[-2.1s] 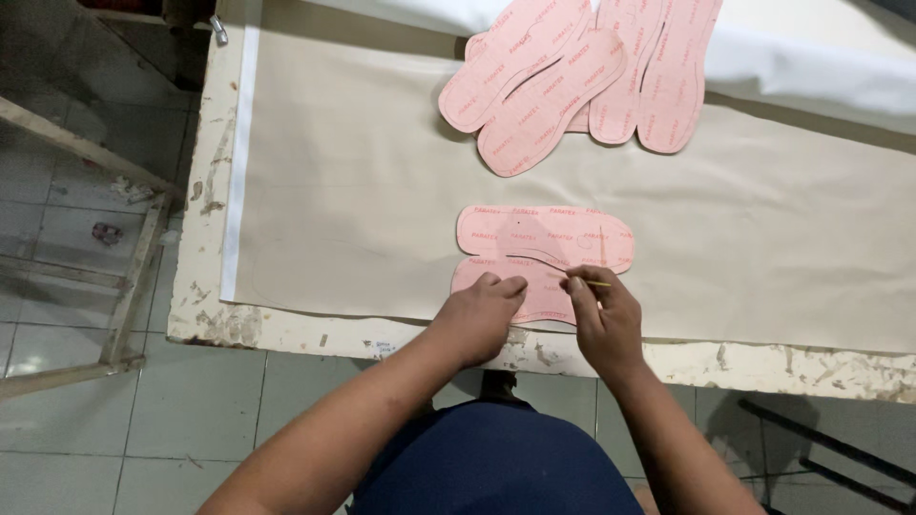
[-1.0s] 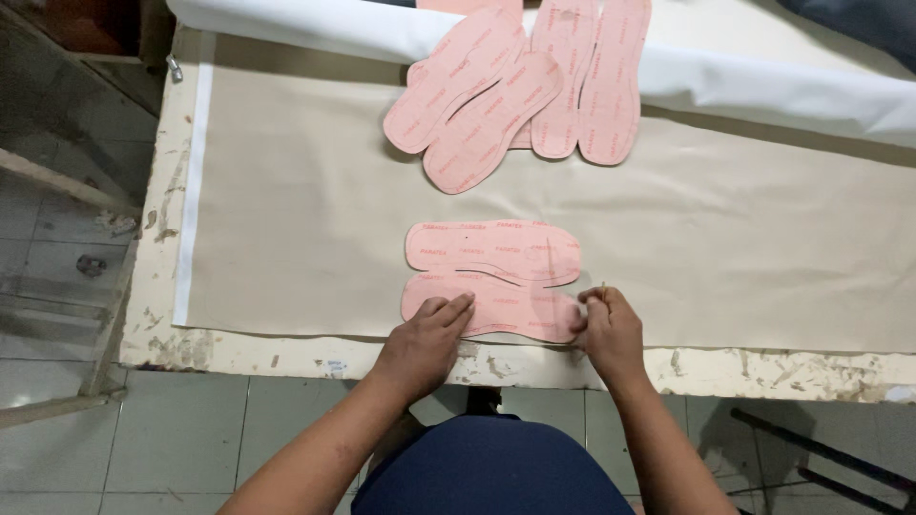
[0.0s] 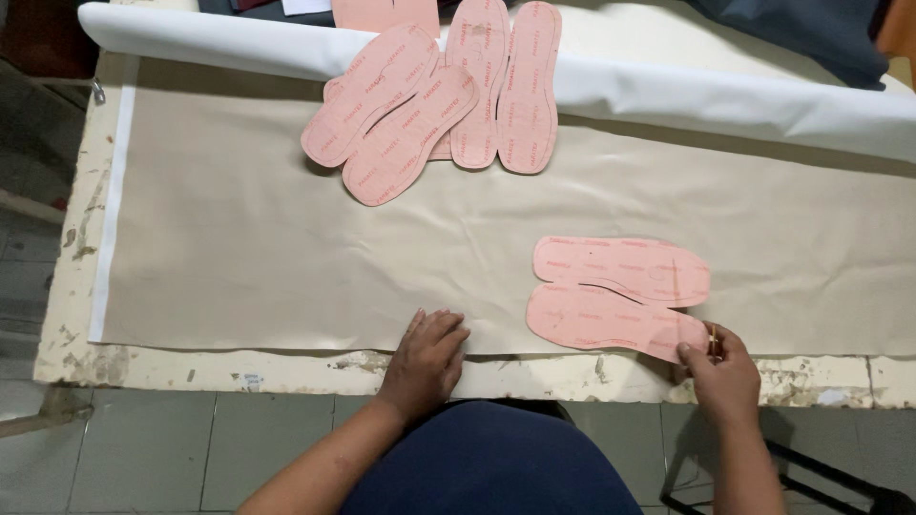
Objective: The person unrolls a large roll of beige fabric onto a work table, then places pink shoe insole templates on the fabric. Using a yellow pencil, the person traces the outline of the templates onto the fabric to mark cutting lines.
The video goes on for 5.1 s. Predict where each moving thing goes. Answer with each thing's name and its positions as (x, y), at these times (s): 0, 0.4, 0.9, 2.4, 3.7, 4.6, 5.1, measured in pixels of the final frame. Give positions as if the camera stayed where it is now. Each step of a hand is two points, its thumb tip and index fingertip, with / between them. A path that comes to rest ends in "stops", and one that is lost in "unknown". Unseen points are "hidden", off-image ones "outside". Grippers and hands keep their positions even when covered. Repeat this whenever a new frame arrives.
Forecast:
pink double insole template: (620, 296) (571, 288) (574, 286) (577, 290) (574, 288) (583, 282) (583, 283)
thin yellow pencil: (713, 343) (667, 316) (677, 310) (667, 324) hidden hidden hidden
left hand: (460, 353)/(463, 330) (496, 341)/(485, 309) (494, 335)/(482, 312) (493, 333)/(482, 312) (534, 343)/(543, 323) (555, 347)/(563, 320) (550, 346)/(564, 319)
right hand: (682, 345)/(704, 328) (648, 323)/(659, 317) (652, 318)/(656, 318) (657, 329)/(662, 318) (652, 323)/(659, 314) (525, 275)/(530, 271) (509, 237)/(509, 233)

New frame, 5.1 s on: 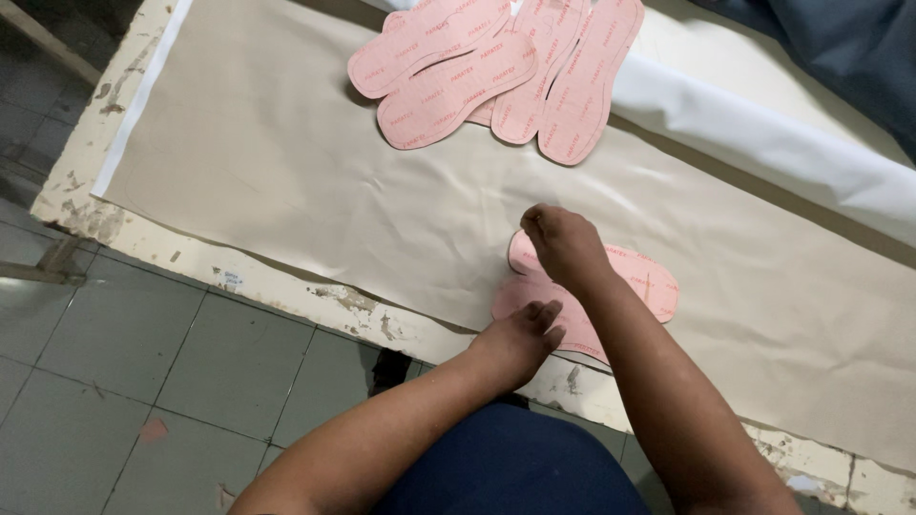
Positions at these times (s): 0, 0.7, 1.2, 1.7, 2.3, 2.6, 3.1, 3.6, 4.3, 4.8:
pink double insole template: (587, 296) (580, 300) (579, 299) (580, 299) (579, 300) (582, 299) (581, 296) (578, 297) (557, 289) (728, 346)
thin yellow pencil: hidden (685, 304) (670, 343) (628, 382) (613, 345) (605, 325) (593, 296) (592, 296) hidden hidden
left hand: (534, 348)/(557, 326) (531, 348)/(554, 325) (529, 349)/(551, 326) (536, 340)/(545, 339) (558, 303)/(548, 317) (567, 288)/(553, 310) (528, 337)/(550, 315) (518, 337)/(546, 311) (515, 342)/(531, 309) unknown
right hand: (528, 226)/(529, 223) (689, 301)/(690, 297) (664, 344)/(666, 339) (627, 385)/(631, 378) (521, 344)/(517, 334) (505, 323)/(503, 312) (591, 296)/(585, 291) (586, 298)/(590, 294) (621, 345)/(613, 350) (786, 412)/(794, 411)

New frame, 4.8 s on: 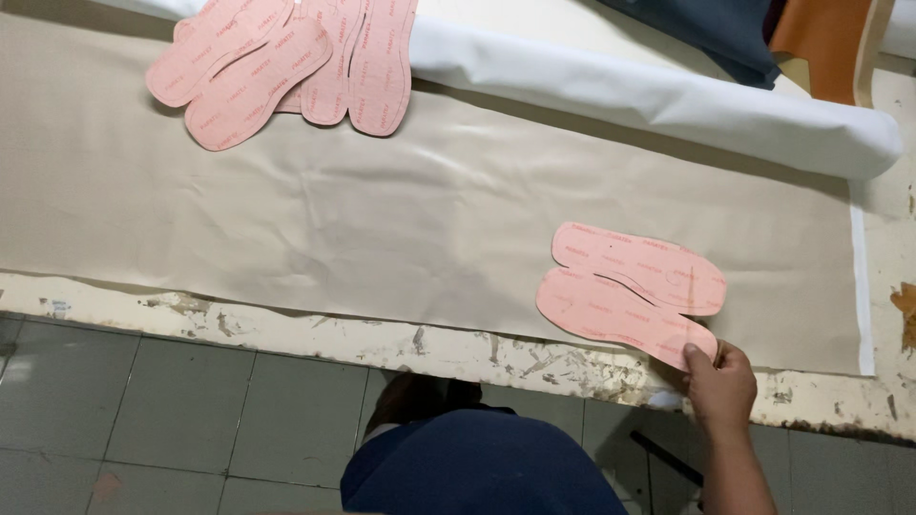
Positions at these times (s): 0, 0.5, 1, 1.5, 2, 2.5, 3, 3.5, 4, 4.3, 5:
pink double insole template: (631, 292) (626, 295) (591, 285) (584, 286) (583, 288) (582, 286) (584, 287) stops
thin yellow pencil: hidden (720, 350) (689, 330) (681, 330) (675, 337) (675, 335) (677, 328) (675, 326) (578, 302) (513, 286) hidden
right hand: (689, 345)/(701, 342) (690, 349)/(709, 337) (656, 336)/(677, 326) (655, 336)/(665, 327) (654, 335)/(665, 335) (654, 335)/(668, 334) (654, 335)/(669, 334) (652, 336)/(669, 337) (580, 282)/(581, 286) (505, 296)/(506, 293) (529, 271)/(527, 269)

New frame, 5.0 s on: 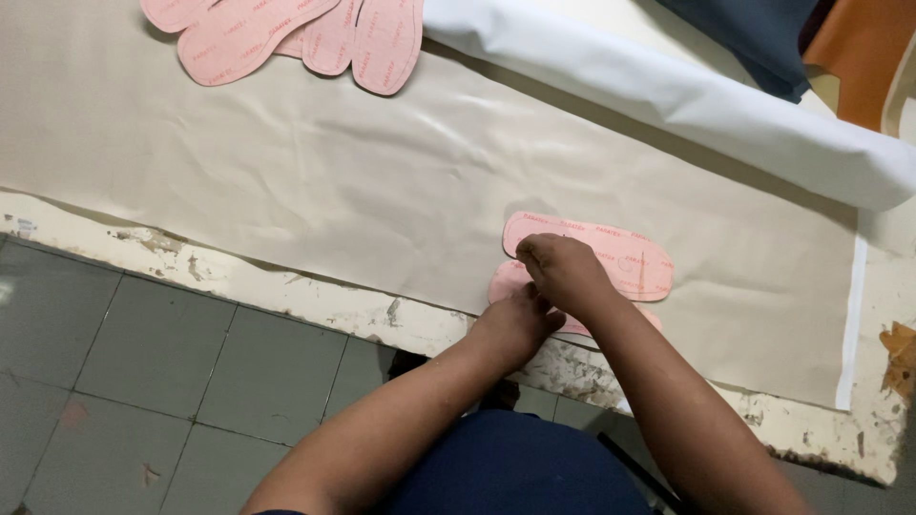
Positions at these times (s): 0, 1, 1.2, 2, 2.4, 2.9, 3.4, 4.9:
pink double insole template: (584, 280) (575, 282) (573, 281) (573, 283) (573, 282) (572, 285) (574, 284) (552, 272)
thin yellow pencil: hidden (660, 234) (682, 268) (667, 363) (607, 352) hidden hidden (627, 325)
left hand: (548, 328)/(554, 316) (546, 324)/(579, 305) (543, 327)/(584, 307) (543, 326)/(581, 311) (546, 321)/(581, 311) (563, 281)/(551, 299) (543, 309)/(552, 305) (514, 335)/(530, 302)
right hand: (523, 255)/(522, 253) (646, 234)/(647, 232) (672, 266)/(671, 263) (655, 359)/(659, 354) (602, 357)/(604, 349) (508, 330)/(505, 319) (561, 324)/(557, 321) (613, 328)/(607, 329)

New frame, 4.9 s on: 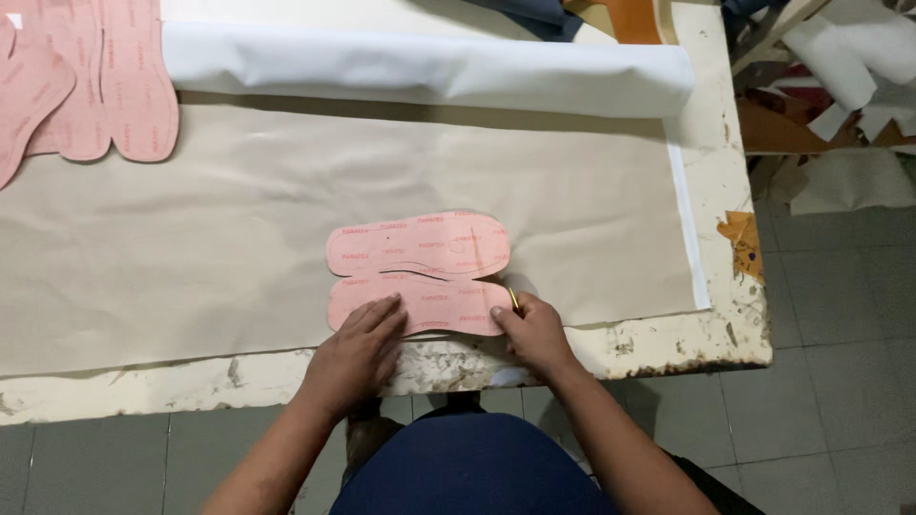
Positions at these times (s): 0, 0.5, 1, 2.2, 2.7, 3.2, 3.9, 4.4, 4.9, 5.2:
pink double insole template: (421, 276) (590, 259) (583, 262) (584, 262) (586, 262) (583, 263) (586, 262) (592, 265) stops
thin yellow pencil: (514, 300) (689, 291) (676, 291) (684, 298) (681, 296) (677, 298) (527, 273) (550, 259) (530, 215) (608, 202)
left hand: (397, 351)/(404, 313) (482, 320)/(474, 296) (505, 318)/(494, 291) (510, 318)/(500, 293) (508, 316)/(501, 293) (509, 319)/(515, 294) (559, 349)/(566, 320) (560, 327)/(577, 307) (572, 309)/(580, 292) (570, 312)/(589, 280)
right hand: (500, 308)/(499, 310) (665, 296)/(672, 290) (656, 298)/(668, 278) (667, 297)/(668, 289) (668, 296)/(670, 289) (665, 297)/(669, 291) (523, 280)/(524, 279) (541, 259)/(546, 258) (527, 215)/(529, 216) (607, 200)/(609, 201)

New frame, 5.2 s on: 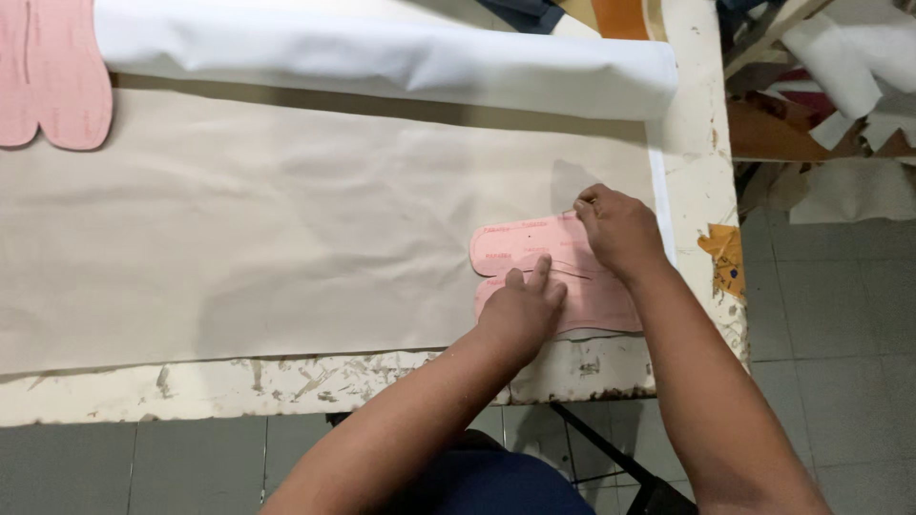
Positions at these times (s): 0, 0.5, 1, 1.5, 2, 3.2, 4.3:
thin yellow pencil: (580, 206) (671, 254) (676, 291) (648, 341) hidden (566, 270) (665, 309)
left hand: (535, 321)/(557, 287) (520, 333)/(561, 283) (535, 328)/(587, 308) (530, 323)/(590, 304) (531, 326)/(532, 315) (540, 338)/(537, 314) (500, 328)/(513, 300)
right hand: (578, 204)/(581, 205) (664, 251)/(664, 249) (670, 288)/(665, 288) (641, 340)/(646, 335) (534, 349)/(534, 338) (565, 269)/(561, 268) (653, 306)/(645, 301)

